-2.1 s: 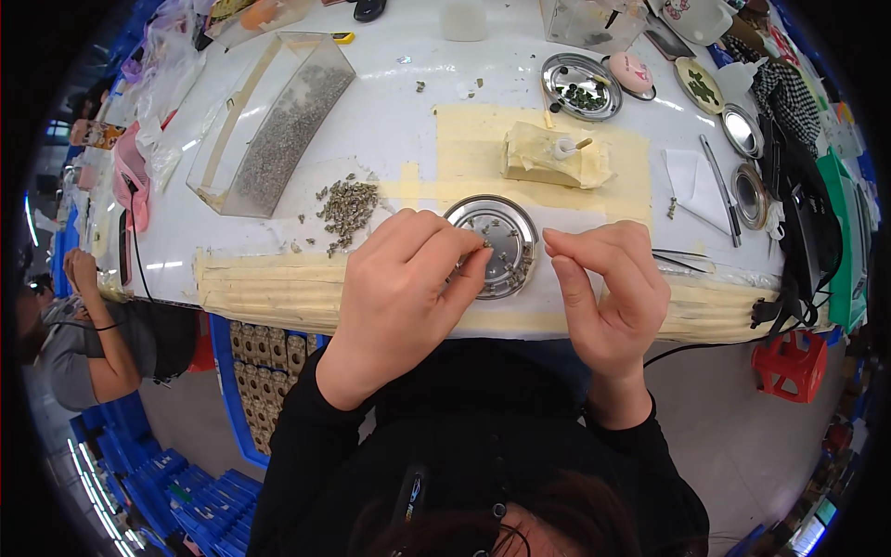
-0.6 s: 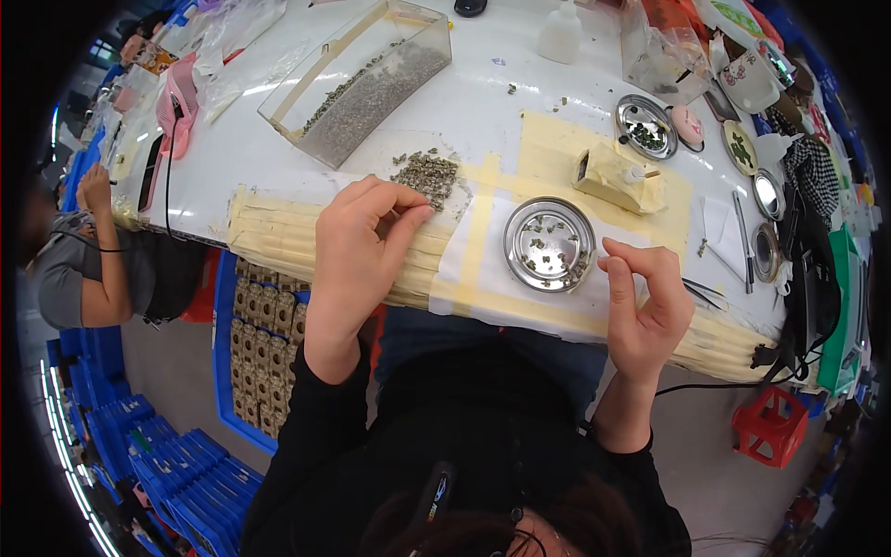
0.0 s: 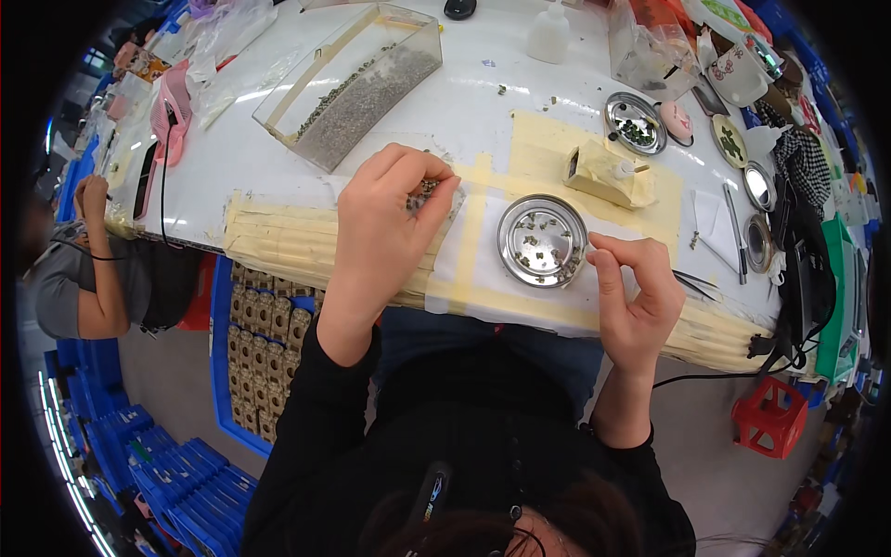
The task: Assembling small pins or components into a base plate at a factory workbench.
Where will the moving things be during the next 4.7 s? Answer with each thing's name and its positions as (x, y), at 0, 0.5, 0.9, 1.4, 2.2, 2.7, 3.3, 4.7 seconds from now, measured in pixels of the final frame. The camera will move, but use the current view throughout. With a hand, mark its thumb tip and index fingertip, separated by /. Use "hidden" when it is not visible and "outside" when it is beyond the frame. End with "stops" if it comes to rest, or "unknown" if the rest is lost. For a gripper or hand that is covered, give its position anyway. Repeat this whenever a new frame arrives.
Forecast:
small metal base piece: (455, 178) (552, 206) (566, 230) (567, 228) (566, 228) (566, 228) (564, 229) (569, 237)
tiny metal pin: (586, 245) (558, 217) hidden hidden hidden hidden (576, 232) hidden
left hand: (449, 184)/(441, 177) (533, 197)/(541, 194) (551, 241)/(553, 214) (546, 241)/(555, 214) (550, 235)/(563, 214) (554, 235)/(558, 215) (540, 240)/(548, 223) (547, 246)/(556, 225)
right hand: (595, 251)/(596, 239) (567, 229)/(574, 212) (566, 229)/(578, 224) (567, 224)/(581, 226) (569, 230)/(585, 234) (566, 229)/(580, 231) (574, 231)/(581, 223) (574, 236)/(582, 240)

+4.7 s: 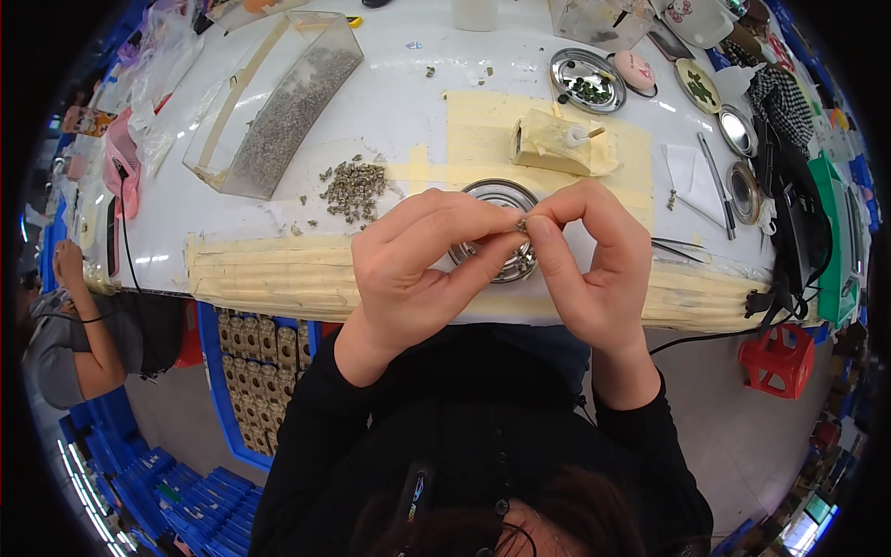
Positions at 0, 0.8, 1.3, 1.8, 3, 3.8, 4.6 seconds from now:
right hand: (528, 222)/(538, 225) (531, 227)/(533, 226) (531, 227)/(527, 229) (531, 225)/(525, 232) (528, 227)/(514, 207) (525, 231)/(516, 212) (527, 225)/(524, 213)

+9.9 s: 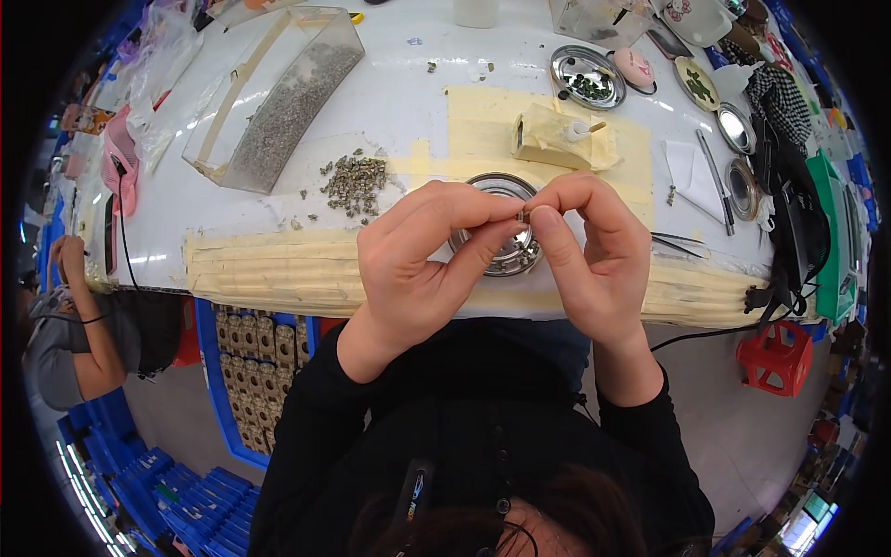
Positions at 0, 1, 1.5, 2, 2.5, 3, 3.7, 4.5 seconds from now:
small metal base piece: (522, 216) (526, 217) (526, 218) (526, 218) (519, 210) (362, 214) hidden hidden
small metal base piece: hidden hidden hidden hidden hidden hidden (368, 216) (495, 216)
tiny metal pin: hidden hidden hidden hidden (530, 208) (515, 220) (519, 219) (521, 213)
left hand: (504, 227)/(507, 202) (507, 227)/(508, 207) (508, 228)/(509, 208) (506, 227)/(508, 206) (493, 221)/(499, 199) (354, 226)/(346, 212) (368, 223)/(365, 213) (486, 229)/(489, 175)

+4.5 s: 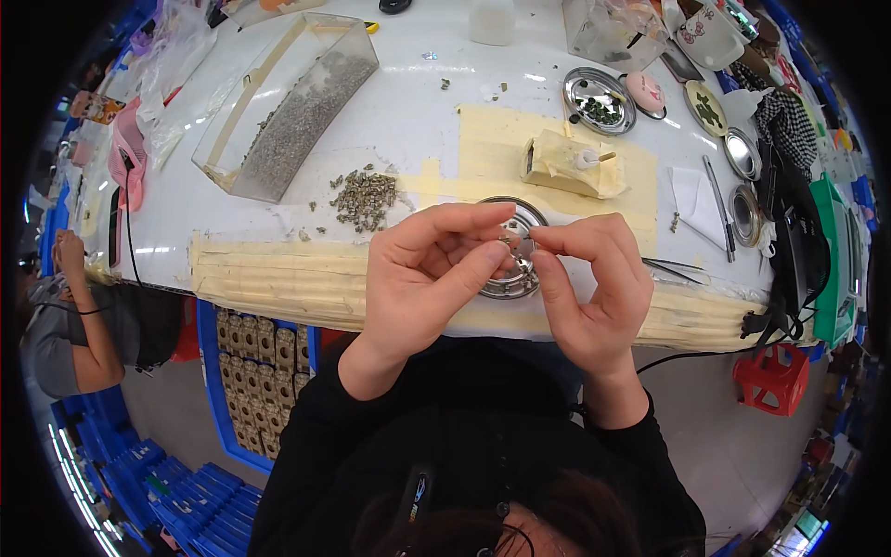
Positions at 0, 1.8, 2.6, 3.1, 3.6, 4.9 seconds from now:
small metal base piece: (503, 240) (526, 254) stops
left hand: (493, 252)/(498, 199) (512, 269)/(518, 242) stops

